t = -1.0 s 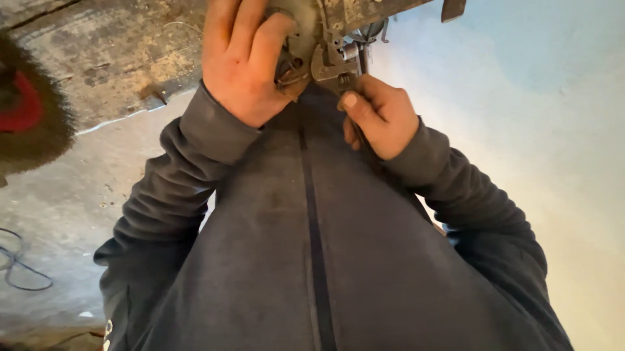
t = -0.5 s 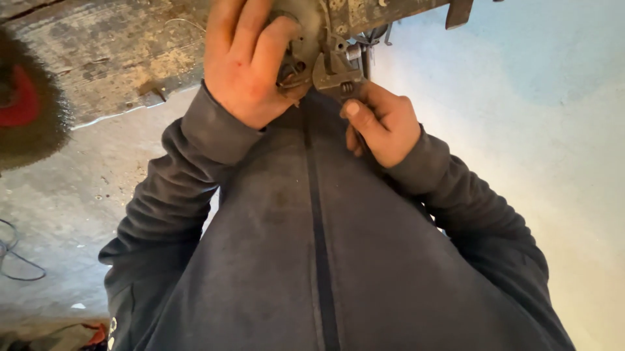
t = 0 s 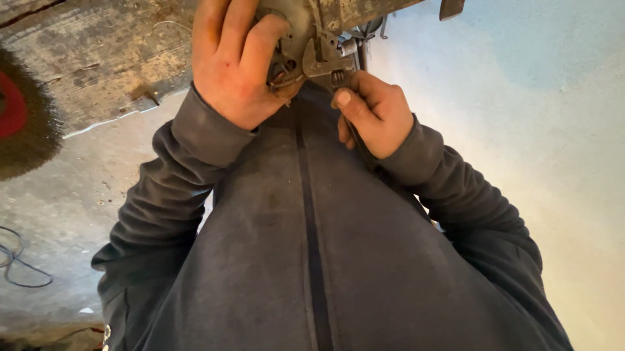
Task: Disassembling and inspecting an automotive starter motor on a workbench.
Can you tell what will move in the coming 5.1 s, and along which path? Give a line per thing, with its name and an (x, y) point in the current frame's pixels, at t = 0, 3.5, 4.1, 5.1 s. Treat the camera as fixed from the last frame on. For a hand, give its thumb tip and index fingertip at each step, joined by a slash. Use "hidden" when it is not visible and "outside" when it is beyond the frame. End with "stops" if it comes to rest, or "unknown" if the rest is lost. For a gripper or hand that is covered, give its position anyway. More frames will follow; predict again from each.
starter motor housing marked 128: (290, 41) (203, 71) (215, 66) (205, 67)
left hand: (280, 65)/(278, 24) (167, 99)/(162, 91) (167, 100)/(160, 97) (168, 108)/(170, 103)

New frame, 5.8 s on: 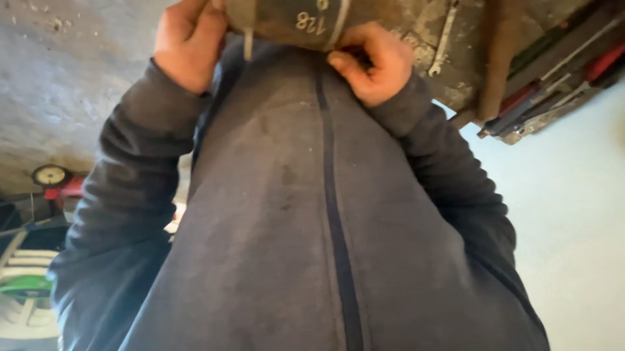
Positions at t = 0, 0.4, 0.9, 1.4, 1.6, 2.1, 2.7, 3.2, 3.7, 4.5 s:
starter motor housing marked 128: (285, 23) (282, 20) (271, 25) (267, 20) (256, 16) (218, 13) (198, 29) (177, 19) (197, 9) (312, 11)
left hand: (220, 1)/(232, 24) (214, 7)/(222, 24) (216, 33)/(212, 36) (206, 18)/(198, 37) (207, 43)/(203, 45) (158, 48)/(180, 59) (162, 80)/(168, 83) (137, 74)/(148, 76) (165, 44)/(161, 47) (272, 60)/(271, 39)
right hand: (335, 52)/(346, 42) (335, 53)/(346, 42) (328, 58)/(340, 47) (323, 59)/(334, 45) (320, 62)/(327, 46) (340, 47)/(347, 34) (345, 36)/(354, 20) unknown

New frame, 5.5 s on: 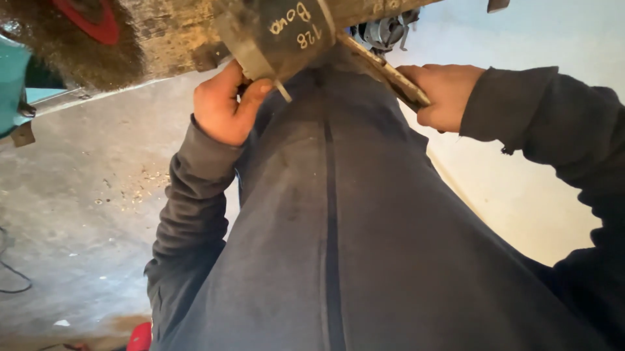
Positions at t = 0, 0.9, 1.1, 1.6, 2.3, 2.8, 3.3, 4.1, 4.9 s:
starter motor housing marked 128: (276, 31) (278, 66) (280, 70) (283, 87) (280, 90) (278, 94) (283, 98) stops
locking pliers: (383, 73) (384, 65) (384, 69) (373, 68) (375, 70) (369, 79) (371, 81) (367, 80) (384, 82)
left hand: (264, 83)/(258, 62) (255, 92)/(243, 103) (254, 91)/(240, 107) (258, 102)/(244, 117) (253, 114)/(241, 122) (243, 113)/(239, 114) (252, 117)/(247, 119) (253, 126)/(248, 126) (243, 124)/(244, 129)
right hand: (417, 116)/(399, 83) (425, 64)/(408, 32) (422, 74)/(403, 36) (422, 58)/(408, 40) (413, 72)/(401, 62) (403, 76)/(398, 59) (402, 82)/(397, 64) (390, 91)/(387, 62) (401, 103)/(388, 81)

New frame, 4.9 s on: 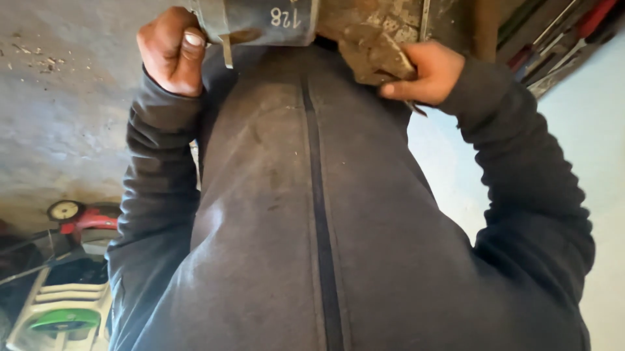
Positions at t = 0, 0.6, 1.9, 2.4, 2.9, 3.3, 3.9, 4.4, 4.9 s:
starter motor housing marked 128: (256, 21) (252, 36) hidden hidden hidden hidden outside stops
locking pliers: (379, 59) (356, 65) (344, 12) (311, 18) (316, 22) (310, 15) (315, 31) (308, 37) (307, 40)
left hand: (200, 33)/(197, 38) (191, 46)/(184, 47) (321, 40)/(305, 43) (274, 50)/(284, 38) (285, 60)/(295, 51) (296, 42)/(294, 45) (294, 47)/(288, 63) (290, 56)/(285, 72) (291, 58)/(294, 65)
right hand: (386, 90)/(382, 58) (375, 94)/(363, 83) (357, 63)/(342, 28) (382, 68)/(420, 44) (416, 82)/(415, 66) (345, 58)/(313, 56) (352, 49)/(323, 69) (349, 56)/(322, 86) (347, 57)/(338, 98)

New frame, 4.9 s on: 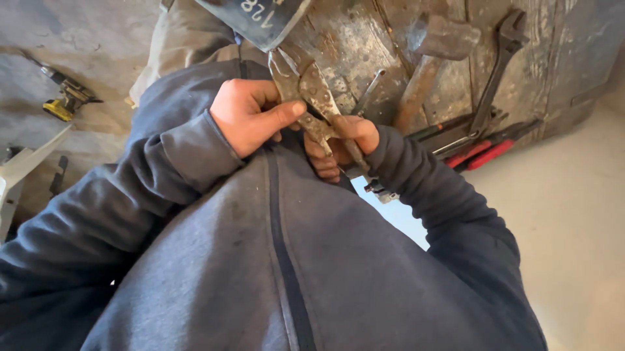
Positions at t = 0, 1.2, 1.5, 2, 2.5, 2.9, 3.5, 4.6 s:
starter motor housing marked 128: (256, 18) (250, 49) (259, 47) (265, 43) (263, 41) (258, 42) (261, 48) (269, 46)
locking pliers: (312, 99) (328, 113) (334, 109) (341, 103) (341, 108) (333, 108) (332, 112) (382, 73)
left hand: (300, 107)/(294, 114) (189, 53)/(189, 47) (191, 49)/(196, 36) (191, 40)/(197, 30) (191, 36)/(195, 30) (185, 35)/(191, 29) (194, 43)/(192, 34) (201, 34)/(204, 31)
right hand: (340, 122)/(319, 151) (341, 144)/(340, 147) (341, 132)/(347, 115) (363, 119)/(380, 98) (356, 129)/(367, 99) (337, 131)/(367, 109) (336, 128)/(351, 100) (370, 100)/(381, 83)

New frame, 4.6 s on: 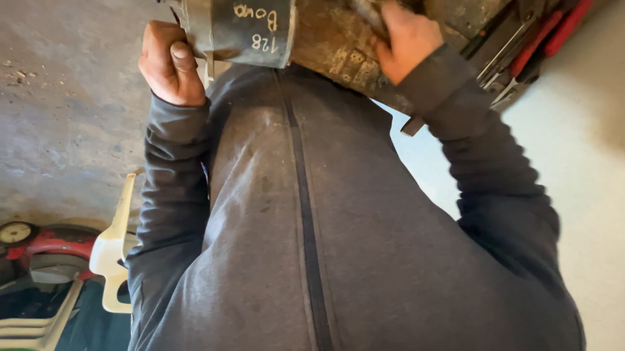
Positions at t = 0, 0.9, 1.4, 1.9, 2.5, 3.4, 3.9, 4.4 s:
starter motor housing marked 128: (239, 31) (262, 39) (262, 28) (258, 14) (260, 23) (262, 21) (267, 23) (260, 23)
locking pliers: (371, 15) (393, 15) (406, 15) stops
left hand: (181, 45)/(188, 42) (216, 53)/(212, 51) (211, 44)/(213, 48) (200, 31)/(203, 35) (203, 32)/(207, 33) (208, 31)/(209, 34) (211, 38)/(211, 39) (216, 52)/(203, 31)
right hand: (372, 49)/(378, 26) (316, 60)/(319, 52) (314, 51)/(318, 47) (306, 48)/(313, 45) (309, 52)/(313, 47) (311, 57)/(314, 44) (314, 57)/(319, 42) (321, 76)/(323, 63)

